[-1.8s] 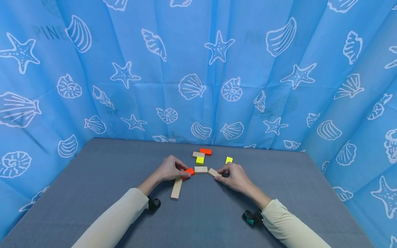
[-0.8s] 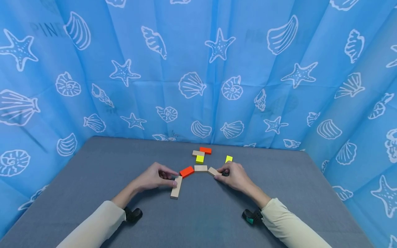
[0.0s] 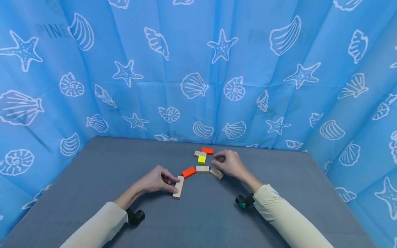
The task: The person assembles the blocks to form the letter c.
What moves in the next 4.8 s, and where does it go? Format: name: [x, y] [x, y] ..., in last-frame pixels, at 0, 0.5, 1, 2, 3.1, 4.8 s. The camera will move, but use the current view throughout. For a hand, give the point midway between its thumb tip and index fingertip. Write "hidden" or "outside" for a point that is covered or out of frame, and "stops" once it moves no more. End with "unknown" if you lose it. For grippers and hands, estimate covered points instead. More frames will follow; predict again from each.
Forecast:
red block: [208, 151] [208, 151] [207, 150] [202, 185] [185, 206] [183, 207]
right hand: [216, 161] [203, 152] [210, 151] [204, 185] [187, 203] [209, 151]

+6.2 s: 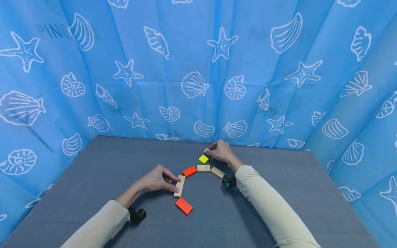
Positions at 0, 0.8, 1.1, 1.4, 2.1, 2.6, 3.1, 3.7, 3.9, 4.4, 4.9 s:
yellow block: hidden [231, 160] [227, 159] [210, 182] [200, 212] stops
right hand: [211, 150] [235, 161] [229, 160] [212, 181] [197, 214] stops

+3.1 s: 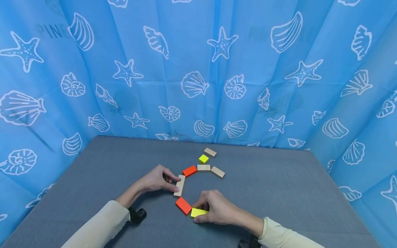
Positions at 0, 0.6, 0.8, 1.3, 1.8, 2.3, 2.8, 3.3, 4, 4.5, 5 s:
plain wooden block: [210, 152] [210, 152] [210, 152] [210, 152] [210, 152] [210, 152] [210, 152] [210, 152] [221, 155] [217, 167] [216, 203]
right hand: [196, 215] [196, 214] [196, 215] [195, 216] [196, 216] [196, 216] [197, 205] [216, 149] [223, 152] [217, 167] [216, 207]

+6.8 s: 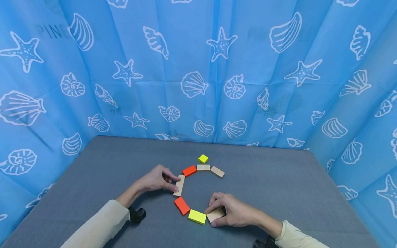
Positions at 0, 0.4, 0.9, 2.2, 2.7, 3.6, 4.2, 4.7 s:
yellow block: [203, 158] [203, 158] [203, 158] [203, 158] [203, 158] [209, 156] [217, 173] [230, 206]
right hand: [211, 220] [211, 220] [211, 221] [211, 220] [212, 179] [211, 158] [218, 175] [229, 210]

